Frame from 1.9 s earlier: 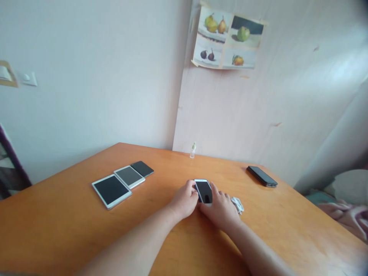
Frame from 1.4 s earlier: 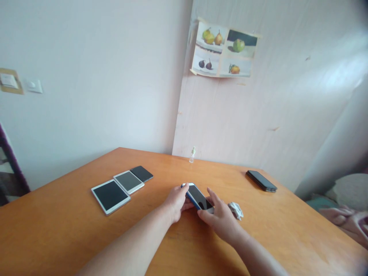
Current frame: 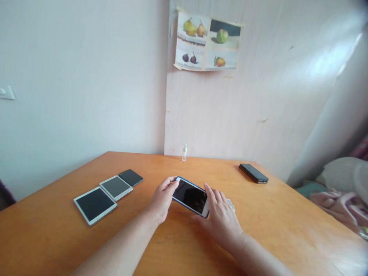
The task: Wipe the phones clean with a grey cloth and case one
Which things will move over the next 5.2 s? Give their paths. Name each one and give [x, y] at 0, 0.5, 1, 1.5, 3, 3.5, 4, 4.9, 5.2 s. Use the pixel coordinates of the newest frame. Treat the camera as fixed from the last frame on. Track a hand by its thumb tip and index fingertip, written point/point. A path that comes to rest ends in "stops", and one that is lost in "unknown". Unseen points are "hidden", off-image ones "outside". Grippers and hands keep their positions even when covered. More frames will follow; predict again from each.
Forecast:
white phone in blue case: [191, 197] [191, 193] [192, 194] [193, 196] [253, 166] stops
right hand: [199, 213]/[204, 185] [205, 195]/[206, 199] [201, 204]/[206, 184] [200, 213]/[198, 187] [252, 169]/[262, 167] [258, 166]/[264, 167] [246, 169]/[244, 171] [222, 188]/[222, 192] [221, 188]/[222, 192]

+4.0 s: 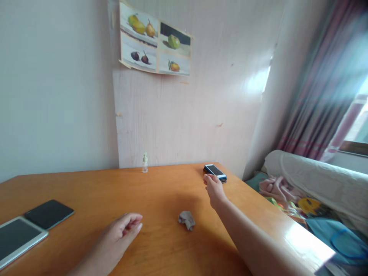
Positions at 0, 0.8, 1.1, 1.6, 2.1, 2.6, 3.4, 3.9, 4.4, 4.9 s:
white phone with white back: outside outside outside outside [54, 241] [133, 206] [164, 211] [164, 216] stops
small grey cloth: [187, 220] [187, 220] [187, 220] [187, 220] [187, 220] [187, 220] [184, 228] [182, 212] [184, 200] [175, 206]
left hand: [143, 223]/[144, 221] [112, 218]/[111, 214] [68, 237]/[55, 230] outside unknown
right hand: [207, 175]/[206, 176] [185, 200]/[187, 203] [184, 200]/[186, 204] [184, 200]/[185, 204] [183, 199]/[184, 206] [185, 197]/[185, 203] [180, 216]/[183, 215] [187, 214]/[182, 215] [184, 200]/[183, 197] [178, 206]/[175, 208]

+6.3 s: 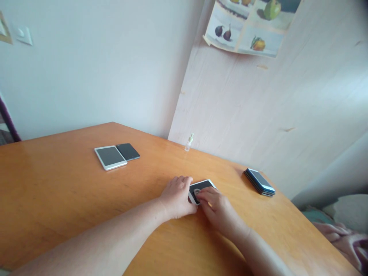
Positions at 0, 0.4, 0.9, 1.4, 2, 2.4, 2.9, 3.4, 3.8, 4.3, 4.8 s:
small grey cloth: [197, 192] [204, 185] [201, 183] [198, 181] [194, 184] [191, 185] [190, 191] [196, 194] [204, 196] [195, 198] [194, 197]
left hand: [193, 205]/[193, 184] [194, 205]/[193, 184] [194, 204]/[194, 183] [194, 204]/[193, 175] [196, 204]/[192, 172] [194, 203]/[191, 172] [196, 205]/[192, 173] [198, 205]/[194, 177] [198, 207]/[195, 180] [198, 205]/[195, 185] [197, 205]/[195, 185]
right hand: [205, 200]/[196, 200] [208, 196]/[200, 189] [202, 193]/[198, 185] [200, 192]/[196, 183] [195, 201]/[188, 190] [196, 198]/[190, 187] [198, 205]/[190, 192] [204, 211]/[196, 196] [210, 207]/[204, 197] [205, 207]/[194, 204] [204, 205]/[194, 200]

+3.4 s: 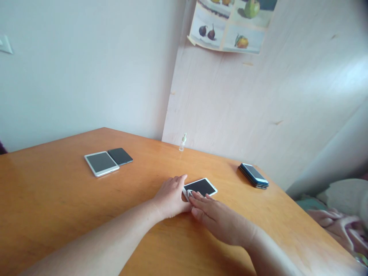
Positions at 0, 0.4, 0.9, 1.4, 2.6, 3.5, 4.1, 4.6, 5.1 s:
small grey cloth: [190, 193] [198, 194] [189, 197] [188, 196] [207, 177] [194, 182] [214, 181] [214, 186] [215, 189]
left hand: [192, 203]/[187, 177] [192, 206]/[188, 179] [192, 204]/[189, 185] [192, 204]/[189, 185] [190, 205]/[188, 178] [190, 202]/[186, 173] [190, 203]/[188, 175] [190, 204]/[188, 178] [190, 204]/[188, 180]
right hand: [197, 208]/[190, 195] [204, 205]/[198, 196] [198, 205]/[188, 203] [197, 203]/[188, 199] [204, 184]/[203, 178] [196, 192]/[193, 184] [207, 191]/[205, 185] [210, 197]/[207, 192] [212, 198]/[210, 199]

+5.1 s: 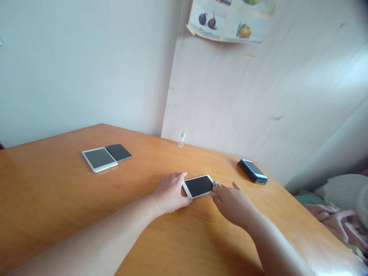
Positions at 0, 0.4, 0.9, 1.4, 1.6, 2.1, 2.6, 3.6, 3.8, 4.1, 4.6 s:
small grey cloth: [215, 185] [216, 183] [211, 181] [211, 177] [185, 186] [185, 182] [186, 183] [190, 187] [210, 180] [190, 189] [223, 182]
left hand: [189, 200]/[188, 176] [189, 200]/[188, 176] [190, 199]/[188, 176] [190, 199]/[188, 176] [190, 198]/[188, 176] [188, 197]/[186, 170] [189, 197]/[186, 170] [192, 199]/[187, 173] [190, 200]/[187, 173] [191, 198]/[189, 179] [191, 192]/[191, 187]
right hand: [211, 194]/[209, 195] [213, 193]/[211, 193] [207, 189]/[203, 187] [209, 184]/[205, 181] [194, 193]/[186, 187] [191, 191]/[183, 184] [194, 193]/[186, 184] [197, 199]/[190, 191] [207, 190]/[203, 184] [198, 202]/[189, 193] [225, 179]/[220, 177]

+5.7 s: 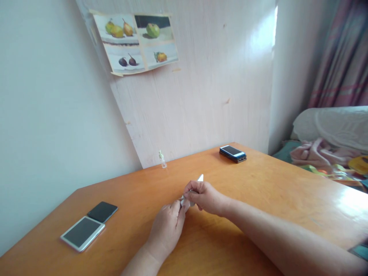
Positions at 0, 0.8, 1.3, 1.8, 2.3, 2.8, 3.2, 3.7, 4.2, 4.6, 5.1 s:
white phone with white back: [194, 189] [192, 195] [193, 194] [192, 196] [192, 195] [192, 196] [190, 198] [190, 198] [191, 197] [189, 194] [188, 195]
small grey cloth: [184, 200] [200, 178] [201, 174] [199, 175] [199, 175] [198, 175] [191, 183] [191, 181] [194, 178] [203, 185] hidden
left hand: [184, 206]/[184, 214] [185, 207]/[183, 215] [184, 206]/[182, 215] [184, 206]/[182, 215] [185, 206]/[182, 215] [184, 205]/[182, 214] [184, 206]/[182, 213] [185, 206]/[183, 214] [185, 205]/[182, 214] [183, 202]/[183, 211] [179, 200]/[180, 204]
right hand: [188, 192]/[189, 192] [198, 178]/[199, 178] [200, 175]/[200, 176] [199, 176]/[197, 177] [199, 177]/[197, 178] [198, 177]/[196, 179] [194, 184]/[192, 186] [194, 182]/[192, 184] [196, 179]/[194, 181] [202, 182]/[203, 187] [205, 181]/[204, 183]

